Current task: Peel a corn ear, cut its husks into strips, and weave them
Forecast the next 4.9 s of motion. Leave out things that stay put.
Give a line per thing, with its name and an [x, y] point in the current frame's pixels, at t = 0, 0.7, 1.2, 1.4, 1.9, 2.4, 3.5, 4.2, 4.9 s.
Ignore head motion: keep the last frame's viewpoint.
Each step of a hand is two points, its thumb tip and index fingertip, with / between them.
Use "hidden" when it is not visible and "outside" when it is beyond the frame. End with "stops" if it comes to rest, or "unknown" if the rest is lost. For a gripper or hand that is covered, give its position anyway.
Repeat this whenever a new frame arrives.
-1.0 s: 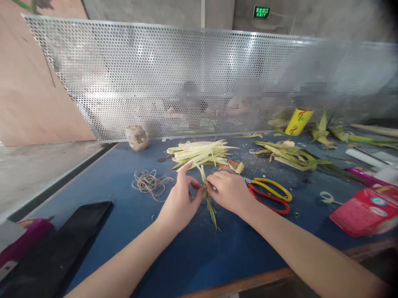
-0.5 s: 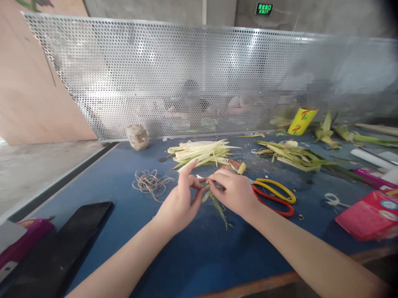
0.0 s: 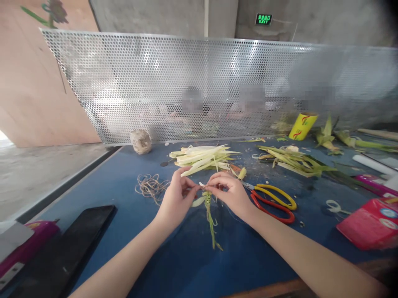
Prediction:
woven green corn husk braid: [209, 211] [218, 207] [225, 208] [226, 209] [210, 213] [211, 212] [200, 213] [208, 216] [210, 229]
left hand: [199, 187]/[192, 169] [204, 199]/[208, 168] [211, 204]/[213, 170] [212, 207]/[219, 175] [198, 193]/[200, 163] [198, 198]/[200, 167] [198, 192]/[199, 167] [201, 198]/[207, 177] [204, 198]/[199, 171]
right hand: [207, 188]/[206, 190] [209, 184]/[213, 189] [209, 186]/[214, 192] [208, 188]/[214, 195] [207, 189]/[211, 193] [210, 189]/[210, 193] [205, 196]/[205, 187] [209, 191]/[209, 193] [205, 204]/[204, 205]

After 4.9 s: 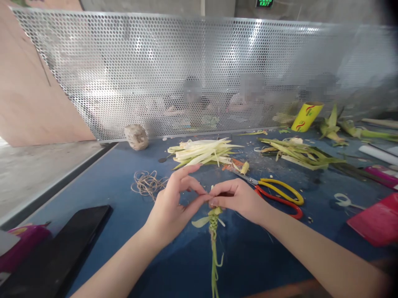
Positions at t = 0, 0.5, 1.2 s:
woven green corn husk braid: [213, 232] [211, 223] [209, 219]
left hand: [205, 197]/[199, 167] [207, 201]/[209, 168] [205, 199]/[205, 169]
right hand: [207, 204]/[206, 204] [211, 193]/[209, 197] [211, 190]/[210, 191]

